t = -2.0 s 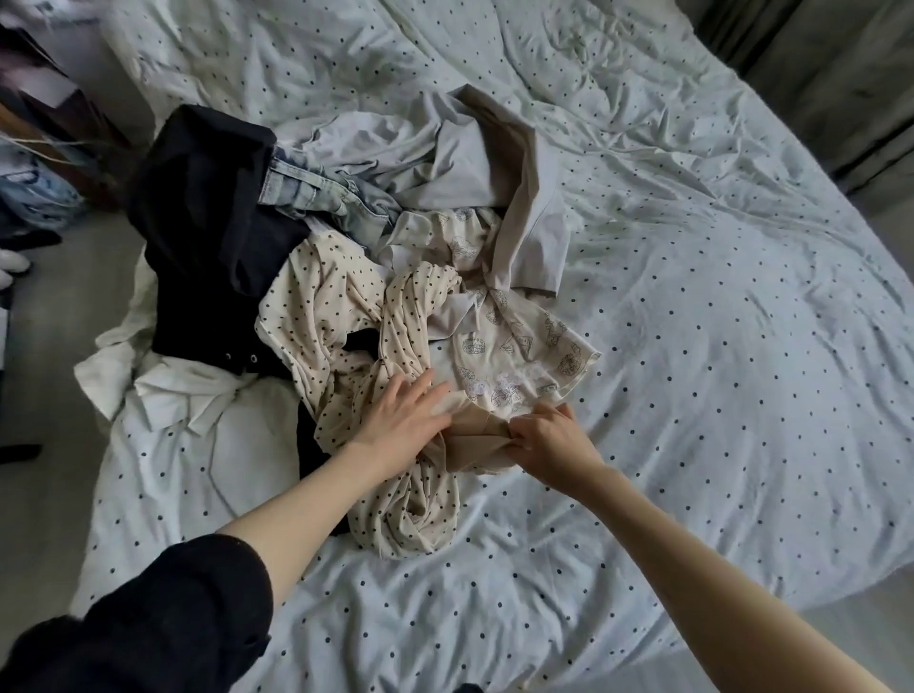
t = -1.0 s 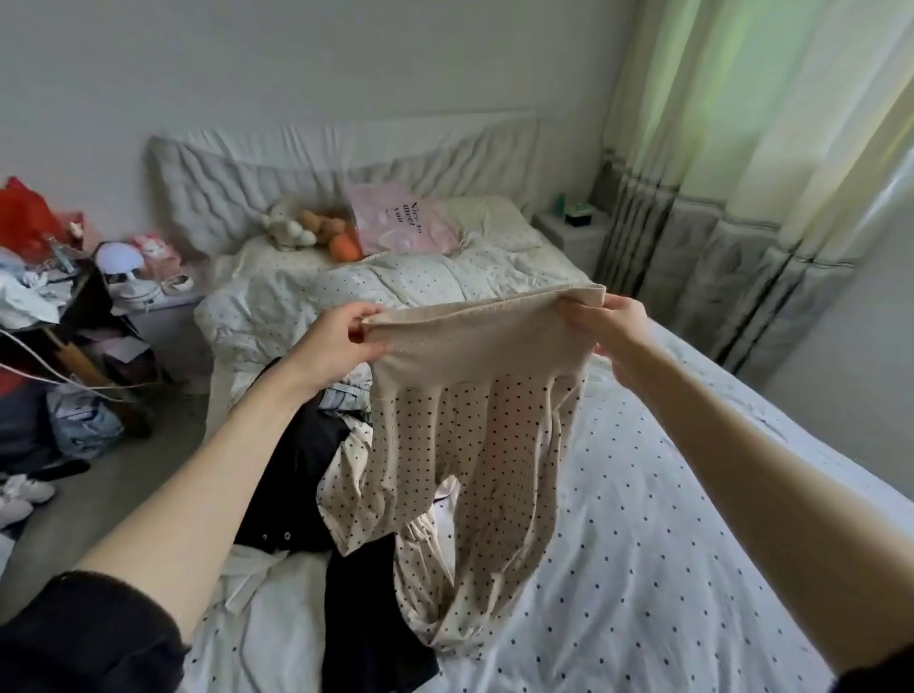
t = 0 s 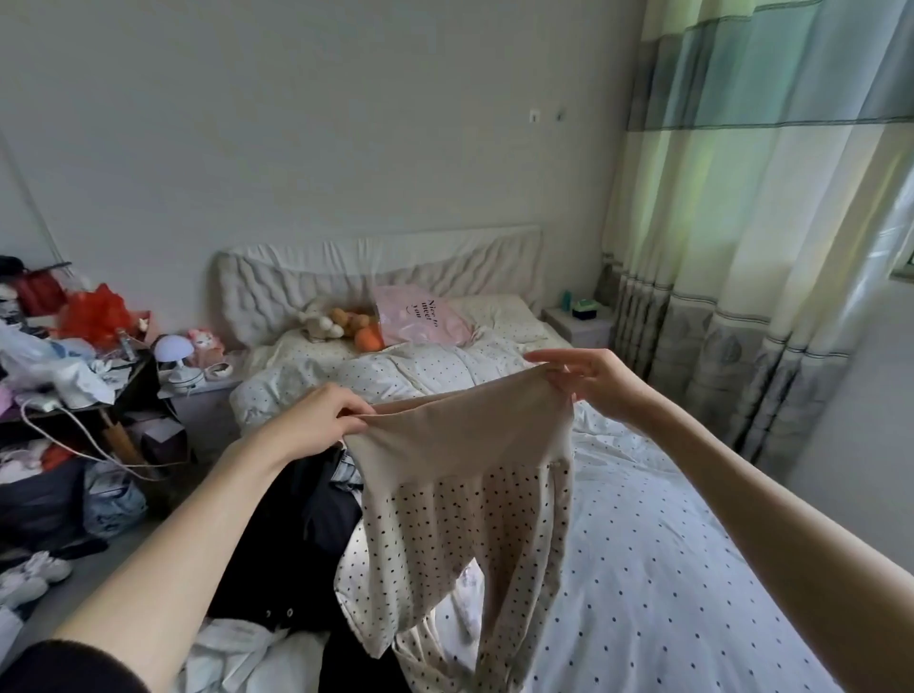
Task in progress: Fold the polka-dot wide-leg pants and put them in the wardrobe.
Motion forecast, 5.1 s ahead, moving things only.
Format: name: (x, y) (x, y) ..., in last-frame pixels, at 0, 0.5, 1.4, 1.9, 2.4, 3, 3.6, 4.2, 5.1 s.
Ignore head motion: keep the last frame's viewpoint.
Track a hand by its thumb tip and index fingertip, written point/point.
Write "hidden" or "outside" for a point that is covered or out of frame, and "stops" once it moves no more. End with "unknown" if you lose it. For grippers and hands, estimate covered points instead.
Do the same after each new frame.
beige polka-dot wide-leg pants: (464, 543) (455, 554) (408, 532) (232, 646) hidden hidden hidden outside (356, 668)
left hand: (365, 422)/(380, 415) (335, 408)/(339, 411) (275, 366)/(268, 363) outside unknown
right hand: (551, 375)/(523, 360) (544, 384)/(510, 389) (472, 327)/(477, 338) (197, 316)/(210, 351) unknown

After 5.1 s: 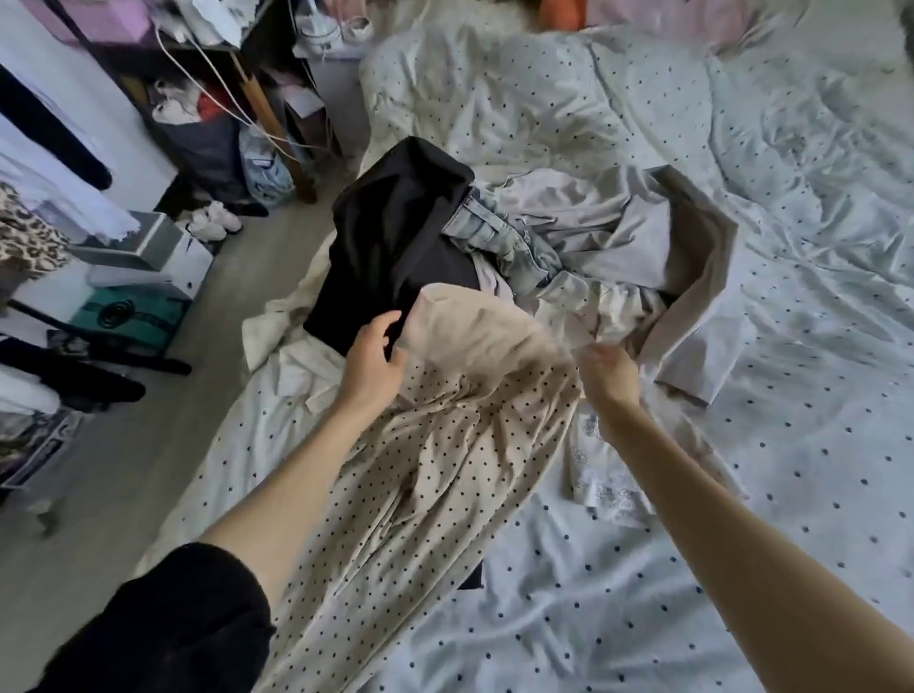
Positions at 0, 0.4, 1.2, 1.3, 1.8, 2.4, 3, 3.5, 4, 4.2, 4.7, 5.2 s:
beige polka-dot wide-leg pants: (421, 493) (358, 530) (379, 582) (377, 585) (362, 597) (302, 692) (351, 682) (348, 651) (346, 656) (324, 664) (323, 617) outside
left hand: (402, 346)/(396, 311) (413, 609)/(404, 588) outside outside outside outside outside outside outside outside outside outside
right hand: (584, 359)/(574, 356) (497, 515)/(498, 539) (563, 601)/(555, 604) (533, 618)/(542, 638) outside outside outside outside outside outside outside outside

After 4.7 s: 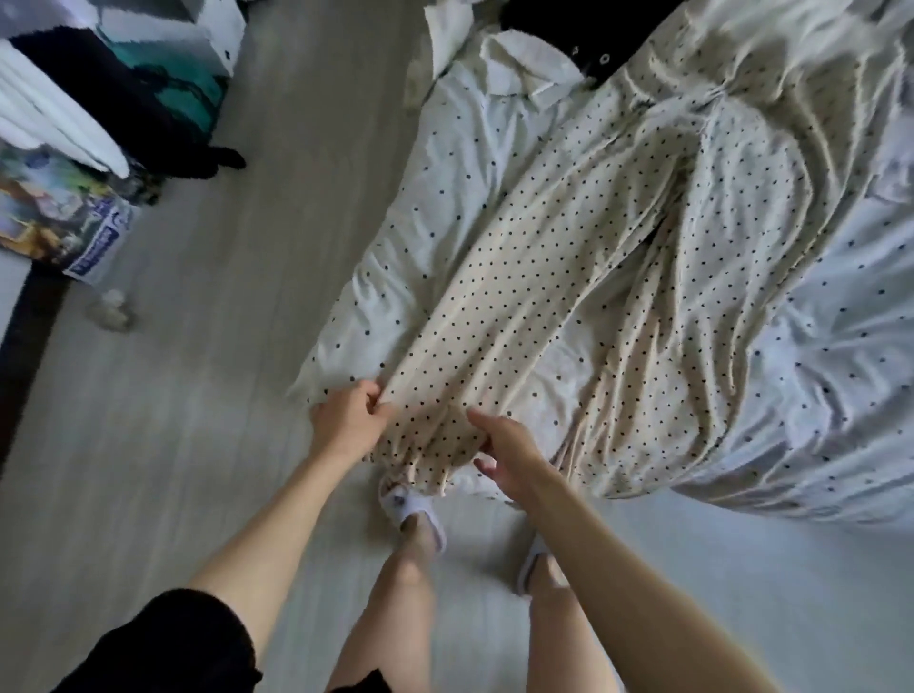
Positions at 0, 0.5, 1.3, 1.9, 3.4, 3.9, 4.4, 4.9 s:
beige polka-dot wide-leg pants: (650, 250) (603, 306) (568, 355) (608, 298) (737, 223) (722, 266) (659, 304) (691, 307)
left hand: (387, 396)/(378, 391) (343, 412)/(343, 411) (311, 440)/(316, 439) (484, 242)/(487, 230) (854, 73)/(848, 82) (840, 195)/(843, 218) (546, 337)/(544, 328) (496, 409)/(501, 392)
right hand: (462, 413)/(464, 422) (453, 479)/(461, 499) (466, 533)/(468, 535) (611, 317)/(636, 297) (860, 169)/(836, 160) (749, 266)/(734, 263) (620, 340)/(602, 340) (559, 399)/(539, 408)

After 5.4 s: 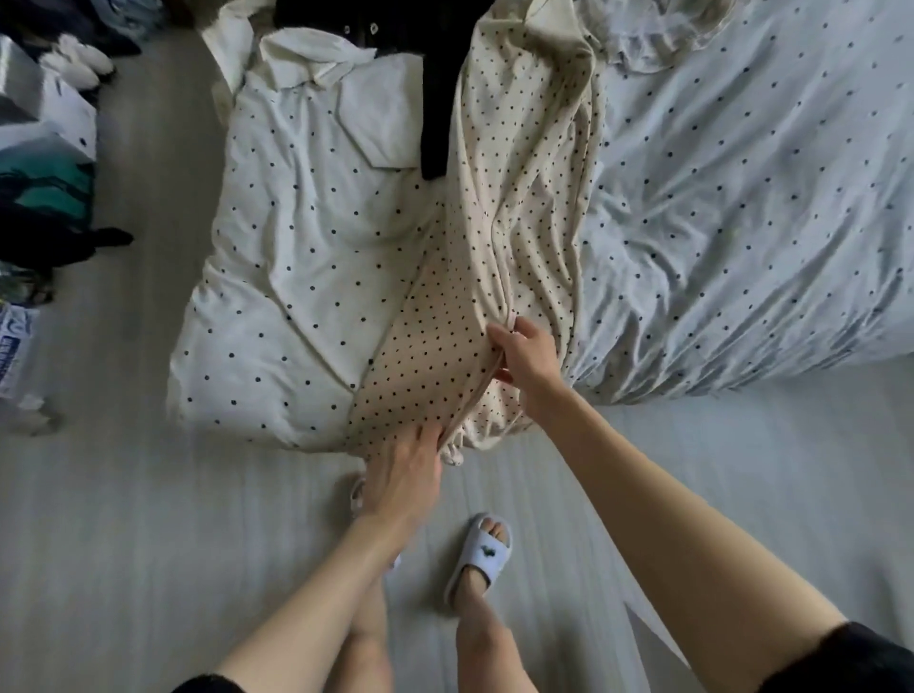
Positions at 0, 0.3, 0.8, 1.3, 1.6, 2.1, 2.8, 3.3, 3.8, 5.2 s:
beige polka-dot wide-leg pants: (500, 236) (510, 254) (514, 250) (520, 253) (521, 252) (532, 241) (535, 205) (535, 167) (545, 133) (560, 96)
left hand: (435, 441)/(435, 421) (534, 461)/(530, 443) (441, 353)/(427, 339) (457, 364)/(446, 359) (464, 370)/(461, 376) (457, 362)/(449, 349) (493, 110)/(490, 85) (493, 35)/(488, 6) (513, 5)/(536, 3) outside
right hand: (488, 329)/(488, 336) (563, 340)/(556, 341) (548, 375)/(551, 390) (560, 374)/(569, 368) (559, 383)/(561, 391) (589, 363)/(593, 359) (564, 71)/(580, 54) outside/(587, 1) (584, 9)/(561, 16) outside

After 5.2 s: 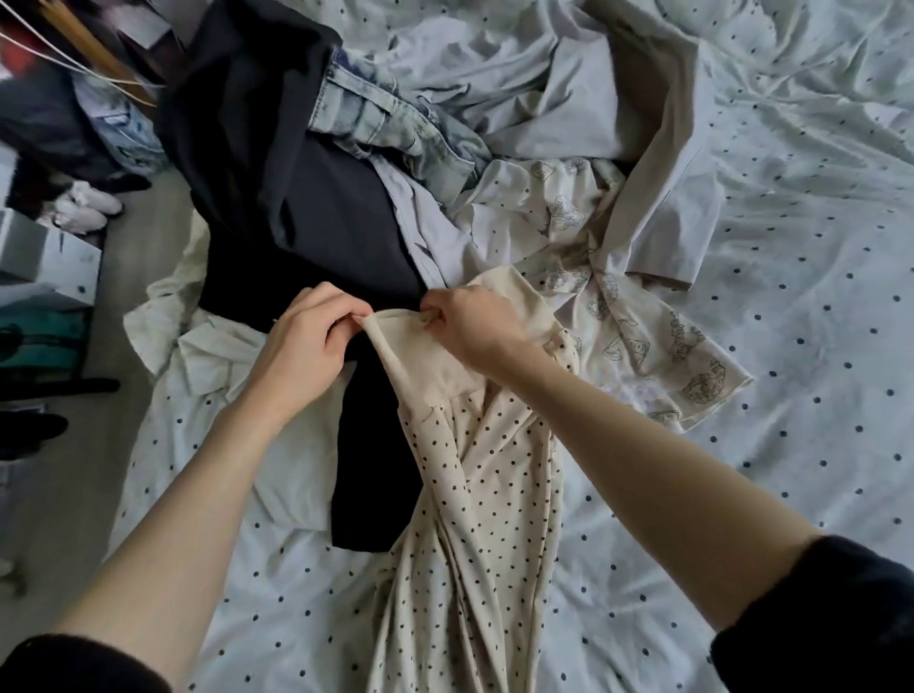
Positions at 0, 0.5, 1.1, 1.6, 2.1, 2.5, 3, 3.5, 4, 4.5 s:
beige polka-dot wide-leg pants: (478, 514) (469, 513) (466, 538) (456, 588) (459, 587) (453, 634) outside outside hidden hidden
left hand: (344, 319)/(366, 315) (447, 291)/(454, 300) (422, 480)/(411, 453) (416, 516)/(415, 491) (442, 485)/(437, 488) (396, 518)/(384, 496) outside/(382, 678) outside unknown
right hand: (435, 309)/(420, 303) (549, 282)/(522, 289) (503, 531)/(525, 521) (513, 532)/(521, 566) (497, 493)/(500, 519) (546, 545)/(551, 548) outside unknown

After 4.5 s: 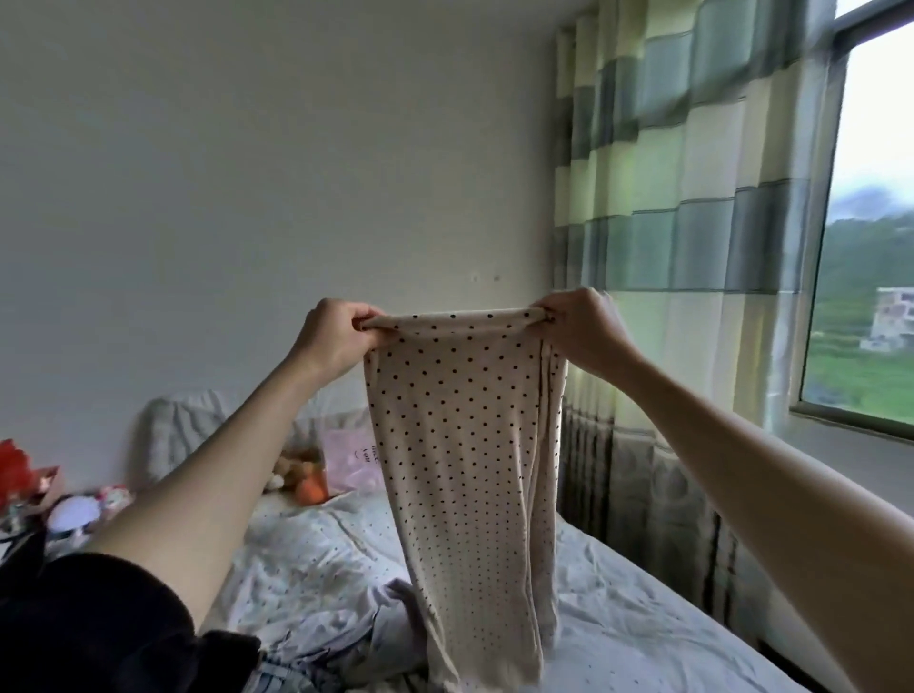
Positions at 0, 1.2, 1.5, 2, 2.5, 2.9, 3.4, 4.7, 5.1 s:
beige polka-dot wide-leg pants: (471, 472) outside outside outside outside outside outside outside outside
left hand: (395, 336)/(396, 325) outside outside outside outside outside outside outside outside
right hand: (527, 322)/(523, 313) outside outside outside outside outside outside outside unknown

